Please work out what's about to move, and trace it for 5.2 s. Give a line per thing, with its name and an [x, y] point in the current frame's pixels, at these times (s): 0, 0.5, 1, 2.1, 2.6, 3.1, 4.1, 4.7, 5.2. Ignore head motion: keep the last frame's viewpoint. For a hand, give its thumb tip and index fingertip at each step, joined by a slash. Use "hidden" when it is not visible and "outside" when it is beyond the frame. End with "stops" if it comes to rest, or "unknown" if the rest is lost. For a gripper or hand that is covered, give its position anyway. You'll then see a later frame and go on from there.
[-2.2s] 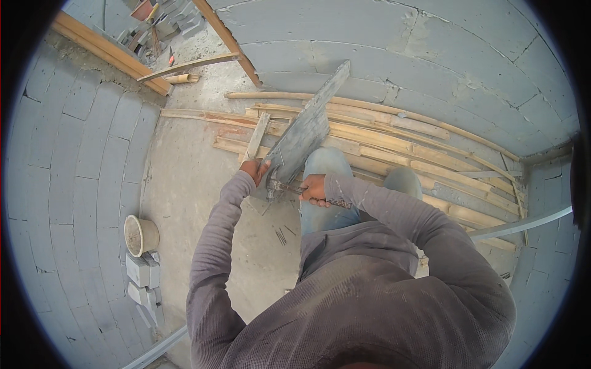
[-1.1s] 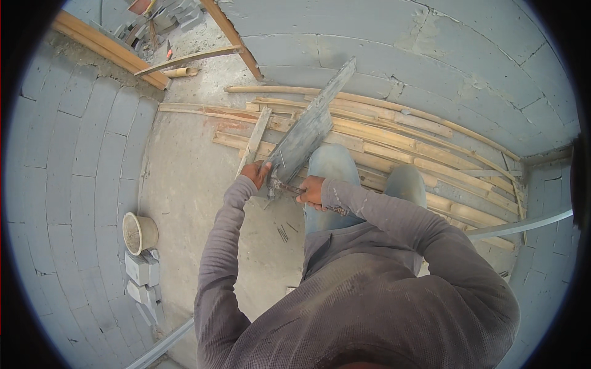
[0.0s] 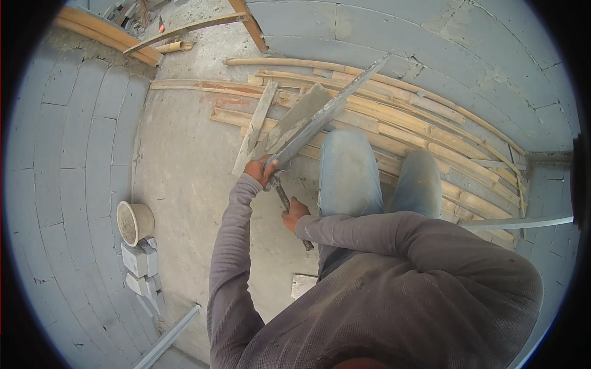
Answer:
claw hammer: [284, 200] [289, 189] [287, 188] [284, 189] [277, 200] [319, 207] [430, 181] [471, 181] [449, 189]
gray formwork panel with long strip: [314, 126] [309, 120] [309, 119] [309, 127] [301, 127] [318, 134] [306, 131] [246, 76] [328, 96]
short cement-stained plank: [297, 115] [294, 112] [293, 111] [291, 120] [293, 125] [296, 130] [275, 114] [316, 20] [379, 98]
left hand: [277, 162]/[272, 158] [269, 148]/[265, 150] [266, 147]/[262, 152] [265, 148]/[260, 153] [269, 141]/[264, 149] [280, 167]/[269, 158] [268, 146]/[269, 142] [222, 7]/[220, 12] [356, 44]/[328, 31]
right hand: [284, 212]/[291, 208] [285, 201]/[292, 197] [284, 199]/[292, 193] [280, 202]/[284, 200] [274, 209]/[278, 209] [321, 221]/[330, 221] [425, 213]/[430, 205] [459, 208]/[463, 203] [443, 217]/[448, 213]

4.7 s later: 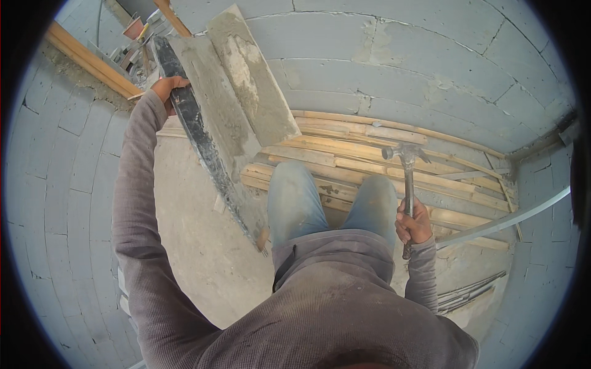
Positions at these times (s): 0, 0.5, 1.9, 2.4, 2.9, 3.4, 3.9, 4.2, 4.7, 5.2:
claw hammer: [409, 187] [389, 200] [378, 195] [375, 188] [342, 158] [338, 41] [324, 41] [353, 159] [358, 167] [349, 153]
gray formwork panel with long strip: [208, 125] [263, 135] [273, 165] [264, 179] [269, 176] [271, 172] [269, 173] [279, 165] [277, 161] [276, 161]
short cement-stained plank: [253, 78] [307, 130] [332, 149] [320, 171] [327, 163] [329, 159] [327, 156] [340, 161] [339, 176] [336, 150]
left hand: [188, 78]/[190, 80] [278, 92]/[263, 85] [263, 193]/[268, 168] [245, 201]/[255, 208] [252, 189]/[253, 206] [254, 189]/[260, 205] [251, 192]/[258, 207] [253, 181]/[260, 196] [257, 176]/[260, 190] [256, 177]/[262, 192]
right hand: [400, 215]/[405, 210] [387, 227]/[392, 223] [377, 217]/[381, 214] [374, 210]/[379, 209] [359, 177]/[365, 167] [328, 110]/[333, 88] [326, 108]/[335, 95] [368, 170]/[374, 162] [374, 174]/[380, 165] [366, 166]/[374, 159]

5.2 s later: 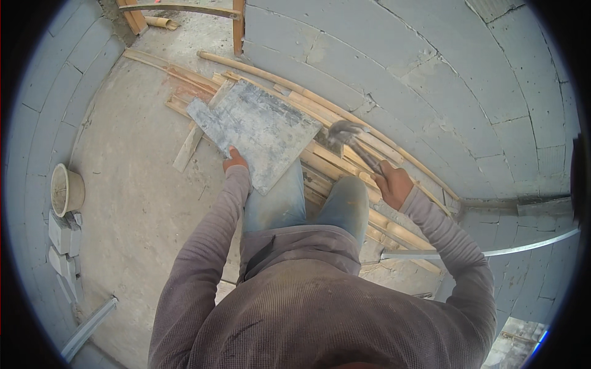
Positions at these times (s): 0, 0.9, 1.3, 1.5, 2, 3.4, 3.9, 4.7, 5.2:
claw hammer: [364, 156] [397, 144] [354, 195] [362, 191] [346, 191] [346, 174] [348, 157] [376, 184] [417, 175]
gray formwork panel with long strip: [260, 131] [275, 128] [278, 125] [276, 125] [240, 149] hidden [245, 147] [244, 147] [274, 104]
short cement-stained plank: [327, 141] [330, 168] [319, 179] [327, 167] [305, 154] hidden [314, 139] [309, 142] [318, 167]
left hand: [233, 142]/[232, 159] [251, 131]/[243, 144] [260, 127]/[248, 138] [250, 126]/[237, 138] [213, 161]/[213, 182] unknown
right hand: [379, 175]/[385, 171] [404, 176]/[414, 170] [359, 210]/[366, 210] [360, 211]/[366, 214] [348, 212]/[353, 214] [355, 189]/[363, 187] [356, 179]/[361, 179] [381, 185]/[375, 182] [436, 176]/[426, 169]

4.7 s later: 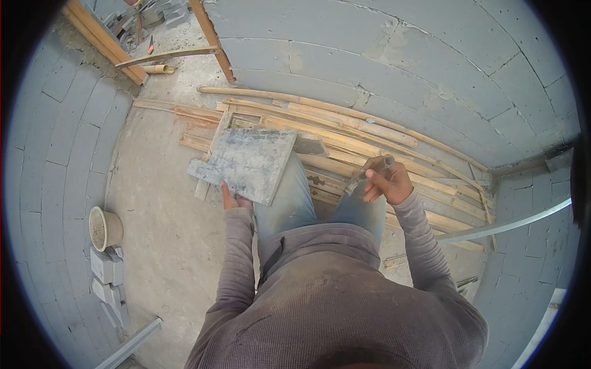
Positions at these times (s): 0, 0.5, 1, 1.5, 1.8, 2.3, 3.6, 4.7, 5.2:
claw hammer: [368, 171] [400, 151] [387, 150] [354, 157] [347, 150] [340, 134] [305, 164] [310, 182] [372, 174]
gray formwork panel with long strip: [249, 163] [259, 119] [280, 148] [279, 150] [278, 152] [277, 152] [233, 170] [230, 186] [238, 205]
short cement-stained plank: [309, 146] [315, 167] [339, 180] [337, 184] [335, 186] [336, 187] [256, 129] [244, 137] [238, 145]
left hand: [226, 179]/[233, 179] [249, 130]/[246, 127] [261, 151]/[260, 153] [259, 156]/[259, 157] [258, 157]/[260, 158] [259, 158]/[258, 163] [177, 116]/[171, 126] [148, 164]/[156, 170] [144, 187]/[153, 185]
right hand: [372, 171]/[367, 168] [420, 146]/[410, 141] [393, 103]/[386, 123] [326, 107]/[336, 126] [314, 105]/[324, 123] [321, 104]/[326, 122] [277, 182]/[283, 169] [267, 285]/[288, 246] [448, 209]/[404, 197]

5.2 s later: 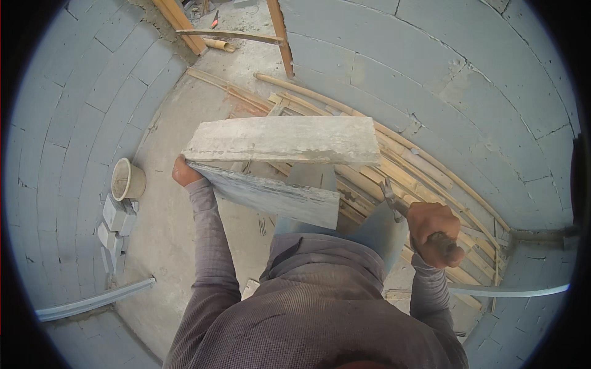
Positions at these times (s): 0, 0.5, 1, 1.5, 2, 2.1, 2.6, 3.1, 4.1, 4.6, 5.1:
claw hammer: [406, 211] [354, 159] [287, 168] [291, 187] [401, 189] [441, 188] [347, 164] [349, 138] [429, 195] [411, 228] [409, 238]
gray formwork panel with long strip: [268, 197] [275, 177] [296, 172] [262, 185] [298, 204] [294, 204] [285, 214] [292, 206] [295, 207] [282, 190] [299, 156]
short cement-stained plank: [284, 140] [286, 125] [307, 128] [298, 151] [292, 149] [288, 152] [302, 172] [321, 158] [349, 189] stops
left hand: [181, 155]/[191, 155] [218, 118]/[218, 131] [224, 117]/[224, 130] [204, 135]/[216, 135] [236, 128]/[241, 142] [229, 132]/[236, 146] [244, 154]/[249, 163] [246, 138]/[251, 153] [225, 144]/[229, 152] [226, 93]/[229, 113] [217, 138]/[228, 149]
right hand: [463, 266]/[428, 242] [300, 254]/[344, 230] [228, 242]/[234, 230] [265, 256]/[287, 251] [456, 186]/[450, 211] [489, 155]/[478, 187] [326, 158]/[331, 161] [331, 144]/[337, 146] [437, 179]/[433, 185] [407, 241]/[409, 226] [412, 234]/[407, 233]

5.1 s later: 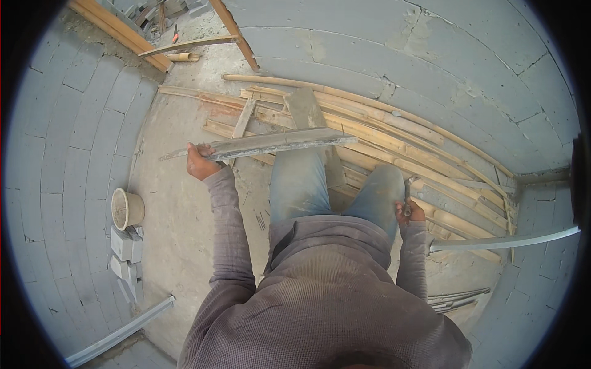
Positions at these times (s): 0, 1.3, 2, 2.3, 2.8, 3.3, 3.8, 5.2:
claw hammer: [407, 203] [378, 160] [357, 168] [383, 148] [378, 149] [367, 160] [358, 168] [360, 161]
gray formwork panel with long strip: [272, 144] [250, 141] [276, 140] [279, 139] [279, 138] [284, 137] [288, 135] [301, 125]
left hand: [190, 145]/[203, 153] [248, 179]/[247, 172] [274, 166]/[270, 163] [272, 167]/[268, 164] [274, 166]/[270, 162] [276, 164]/[272, 161] [280, 161]/[276, 158] [303, 145]/[299, 149]
right hand: [410, 198]/[405, 198] [382, 181]/[386, 193] [364, 186]/[371, 195] [374, 174]/[378, 185] [372, 174]/[374, 185] [361, 182]/[365, 192] [356, 185]/[360, 192] [363, 187]/[368, 197]

